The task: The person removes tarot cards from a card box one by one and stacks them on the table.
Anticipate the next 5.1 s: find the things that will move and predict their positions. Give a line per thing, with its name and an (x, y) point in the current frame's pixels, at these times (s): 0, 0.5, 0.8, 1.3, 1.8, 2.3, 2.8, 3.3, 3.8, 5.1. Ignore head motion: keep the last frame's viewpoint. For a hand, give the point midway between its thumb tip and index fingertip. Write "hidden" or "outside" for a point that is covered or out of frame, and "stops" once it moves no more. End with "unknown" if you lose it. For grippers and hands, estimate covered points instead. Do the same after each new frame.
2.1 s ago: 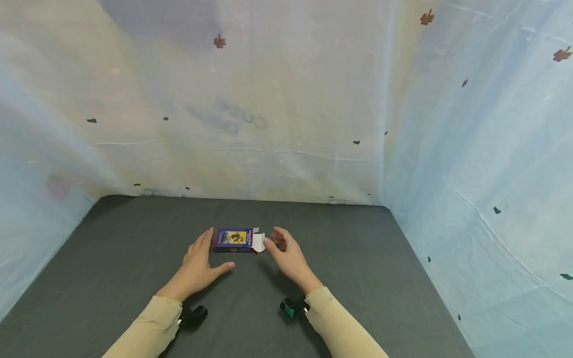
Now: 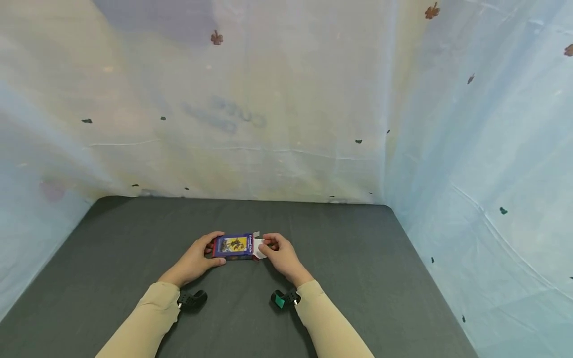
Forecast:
tarot card with blue and white picture: hidden hidden hidden hidden (256, 241) (258, 244) (260, 244) (262, 245) (263, 245) (268, 248)

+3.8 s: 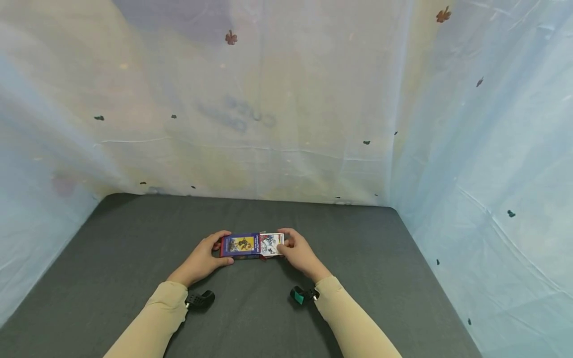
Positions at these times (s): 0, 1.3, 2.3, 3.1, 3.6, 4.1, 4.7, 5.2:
tarot card with blue and white picture: (270, 244) (275, 247) (303, 245) (320, 245) (322, 247) (322, 248) (319, 244) (318, 244)
right hand: (274, 239) (274, 242) (305, 242) (322, 243) (325, 245) (322, 252) (318, 250) (317, 250)

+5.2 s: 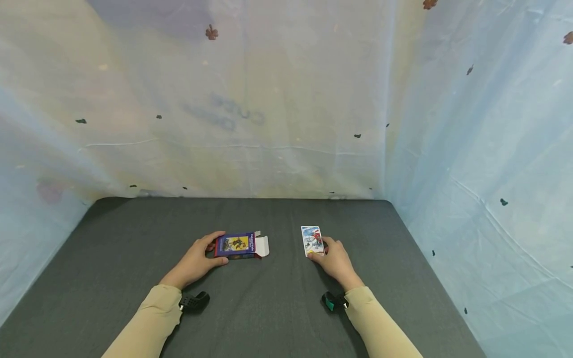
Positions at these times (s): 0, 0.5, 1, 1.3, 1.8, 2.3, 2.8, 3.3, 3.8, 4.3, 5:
right hand: (312, 247) (307, 235) (273, 235) (260, 237) (256, 241) (252, 244) (251, 247) (251, 250) (253, 251) (259, 246) (270, 238)

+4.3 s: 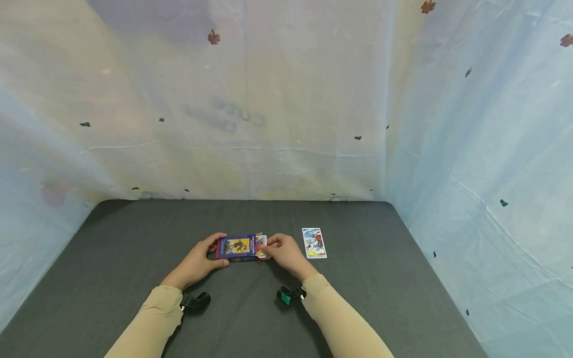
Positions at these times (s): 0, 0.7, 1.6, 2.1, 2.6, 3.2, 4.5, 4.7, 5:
tarot card with red-robed figure: (261, 246) (265, 245) (265, 247) (273, 247) (272, 253) (277, 251) (316, 236) stops
right hand: (260, 248) (271, 239) (265, 242) (274, 242) (270, 251) (277, 251) (318, 238) stops

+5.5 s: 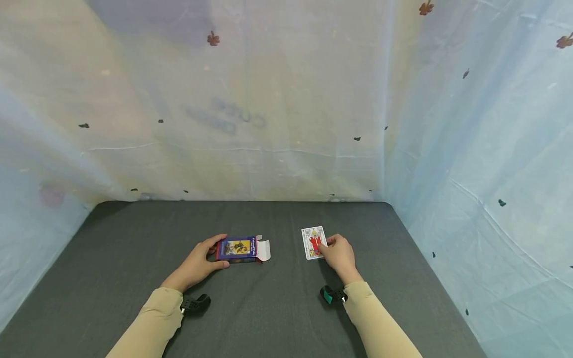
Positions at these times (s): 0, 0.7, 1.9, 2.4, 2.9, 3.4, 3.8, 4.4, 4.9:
right hand: (320, 246) (319, 247) (318, 248) (319, 245) (286, 234) (257, 243) (255, 245) (252, 246) (251, 248)

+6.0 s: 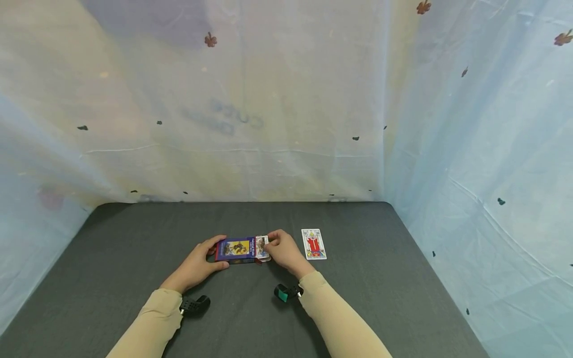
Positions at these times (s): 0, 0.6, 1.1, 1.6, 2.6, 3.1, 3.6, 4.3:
tarot card with yellow picture: (261, 247) (262, 246) (264, 247) (263, 248) (270, 250) (272, 253) (277, 250) (307, 236)
right hand: (261, 244) (260, 240) (265, 242) (260, 243) (267, 245) (269, 249) (278, 248) (309, 234)

